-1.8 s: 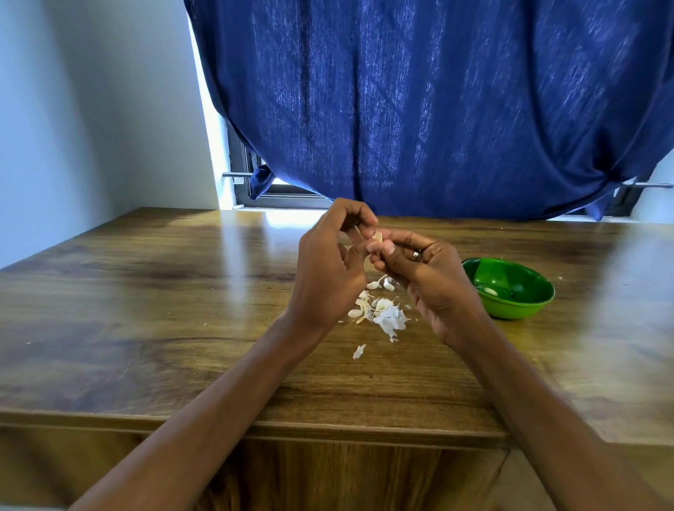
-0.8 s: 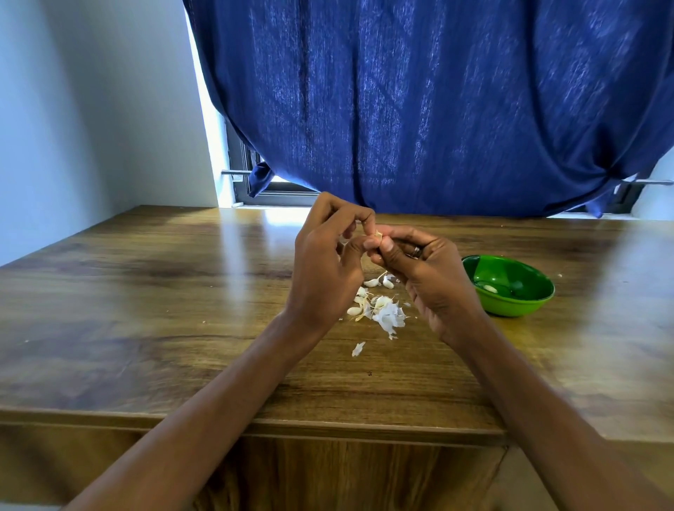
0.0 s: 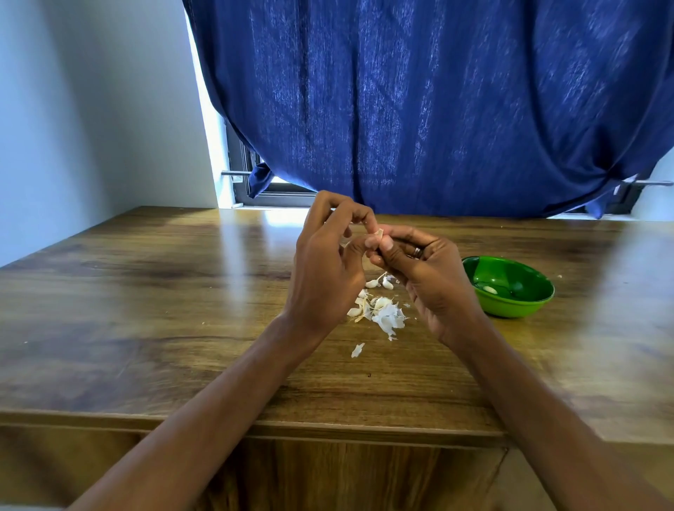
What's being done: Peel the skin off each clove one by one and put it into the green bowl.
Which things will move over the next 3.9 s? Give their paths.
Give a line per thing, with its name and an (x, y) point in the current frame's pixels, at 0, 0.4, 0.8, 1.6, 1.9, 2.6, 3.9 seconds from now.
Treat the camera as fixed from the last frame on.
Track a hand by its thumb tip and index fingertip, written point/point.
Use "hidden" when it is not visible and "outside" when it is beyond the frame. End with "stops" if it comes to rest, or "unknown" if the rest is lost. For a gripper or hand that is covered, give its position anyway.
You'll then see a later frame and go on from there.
left hand: (369, 232)/(369, 226) (363, 235)/(371, 228) (350, 237)/(367, 230) (350, 229)/(367, 228) (361, 223)/(367, 218) (357, 232)/(362, 227) (354, 240)/(368, 237)
right hand: (384, 246)/(375, 230) (375, 251)/(370, 237) (373, 250)/(369, 240) (376, 242)/(369, 233) (379, 240)/(370, 229) (381, 240)/(372, 230) (394, 233)/(385, 221)

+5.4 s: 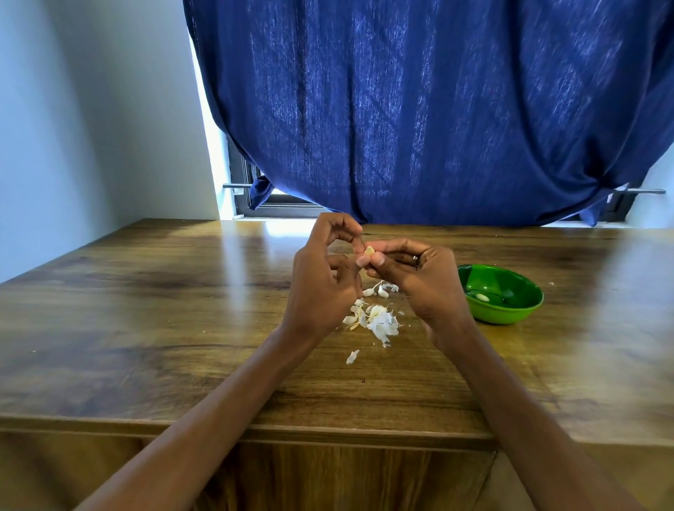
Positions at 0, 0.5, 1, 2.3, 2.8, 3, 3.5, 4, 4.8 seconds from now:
left hand: (363, 256)/(357, 234) (359, 255)/(353, 236) (358, 258)/(355, 241) (364, 248)/(360, 246) (357, 254)/(361, 252) (361, 249)/(361, 249) (357, 254)/(361, 249) (353, 254)/(358, 250) (360, 242)/(359, 236)

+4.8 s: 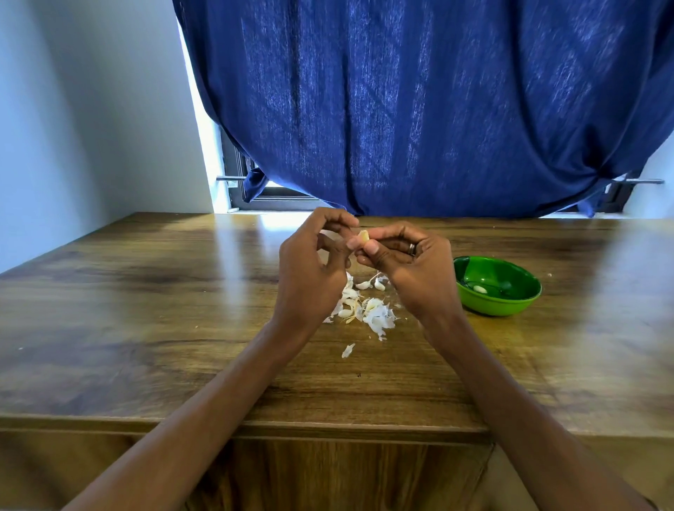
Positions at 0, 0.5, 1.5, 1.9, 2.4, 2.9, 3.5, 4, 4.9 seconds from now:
pale garlic clove: (363, 237) (363, 235) (368, 232) (378, 226) (380, 226) (379, 227) (361, 239) (357, 245) (357, 246)
left hand: (355, 233)/(354, 227) (354, 237)/(351, 234) (350, 240)/(357, 241) (349, 244)/(356, 240) (376, 257)/(364, 255) (347, 242)/(359, 237) (359, 239)/(354, 232) (353, 245)/(345, 239) (354, 245)/(339, 232)
right hand: (364, 247)/(364, 238) (365, 248)/(366, 234) (372, 240)/(370, 230) (384, 231)/(378, 224) (383, 233)/(381, 220) (373, 237)/(380, 226) (364, 251)/(364, 239) (359, 256)/(359, 248) (357, 256)/(362, 249)

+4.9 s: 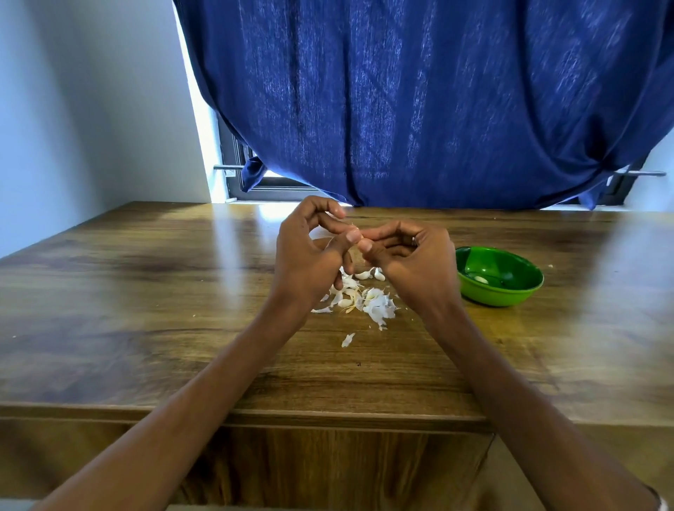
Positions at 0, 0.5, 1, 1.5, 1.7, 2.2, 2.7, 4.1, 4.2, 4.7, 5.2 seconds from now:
pale garlic clove: (358, 235) (362, 229) (367, 224) (364, 231) (363, 232) (363, 236) (366, 230) (367, 229) (366, 230) (368, 225) (365, 223)
left hand: (355, 234)/(339, 219) (354, 224)/(354, 222) (363, 234)/(354, 227) (366, 235)/(359, 240) (366, 236)/(355, 238) (365, 240)/(356, 241) (367, 235)/(358, 239) (361, 230)/(359, 237) (359, 227)/(358, 234) (367, 235)/(356, 235) (357, 231)/(351, 232)
right hand: (358, 244)/(363, 238) (365, 237)/(368, 228) (369, 236)/(368, 215) (358, 239)/(361, 223) (357, 242)/(361, 232) (356, 245)/(363, 238) (359, 239)/(366, 231) (362, 238)/(366, 225) (366, 239)/(369, 225) (369, 235)/(373, 223) (366, 234)/(368, 214)

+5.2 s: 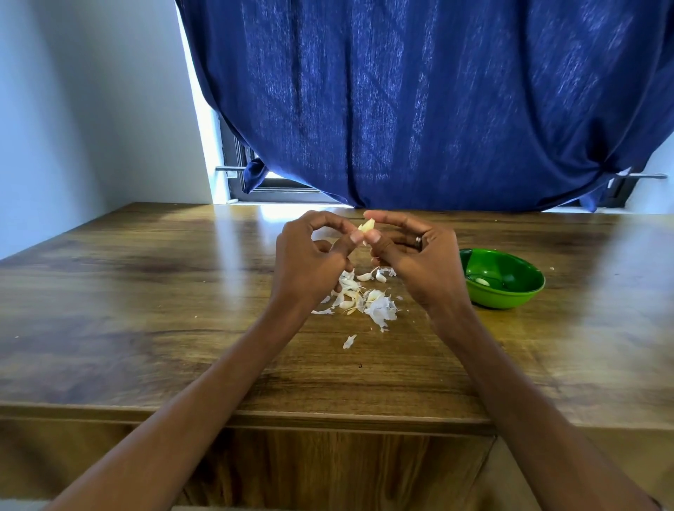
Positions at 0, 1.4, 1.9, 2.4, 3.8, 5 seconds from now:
pale garlic clove: (366, 225) (384, 225) (494, 253) hidden (487, 277) (487, 277)
garlic clove with a thin stem: (364, 277) (364, 277) (364, 277) (364, 277) (361, 234) (358, 245)
left hand: (358, 233)/(353, 234) (357, 255)/(371, 231) (323, 266)/(356, 220) (346, 251)/(354, 245) (356, 241)/(364, 219) (368, 238)/(358, 239)
right hand: (367, 236)/(369, 216) (391, 228)/(393, 217) (498, 246)/(485, 239) (404, 258)/(383, 254) (367, 234)/(363, 238) (362, 250)/(353, 249)

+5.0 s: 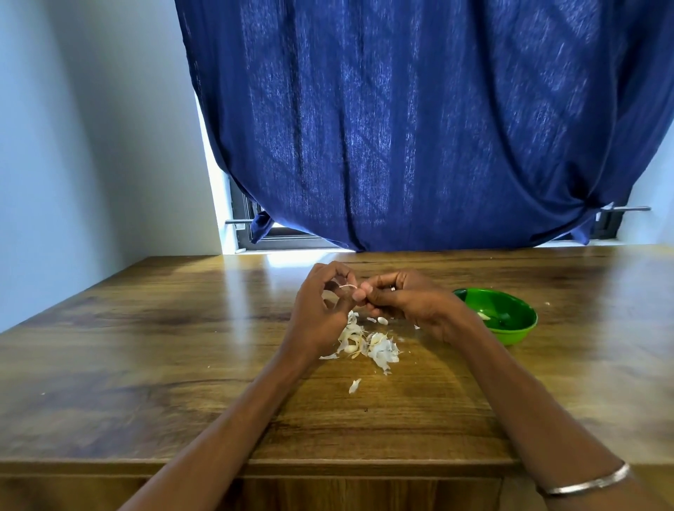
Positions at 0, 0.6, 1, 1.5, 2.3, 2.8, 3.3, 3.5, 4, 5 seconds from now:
garlic clove with a thin stem: (358, 292) (353, 285) (349, 281) (359, 268) (354, 275) (352, 277) (353, 279) (353, 278) (348, 279) (350, 269)
left hand: (367, 285)/(358, 286) (349, 280)/(358, 277) (336, 288)/(352, 275) (347, 271)/(344, 267) (353, 277)/(343, 259) (357, 281)/(346, 276) (357, 280)/(347, 277) (355, 281)/(348, 277) (350, 280)/(345, 280) (341, 269)/(344, 269)
right hand: (362, 296)/(354, 295) (358, 291)/(348, 291) (355, 285)/(347, 289) (365, 273)/(354, 271) (359, 283)/(354, 276) (358, 293)/(349, 278) (358, 294)/(345, 283) (357, 292)/(346, 284) (350, 288)/(341, 280) (350, 278)/(344, 272)

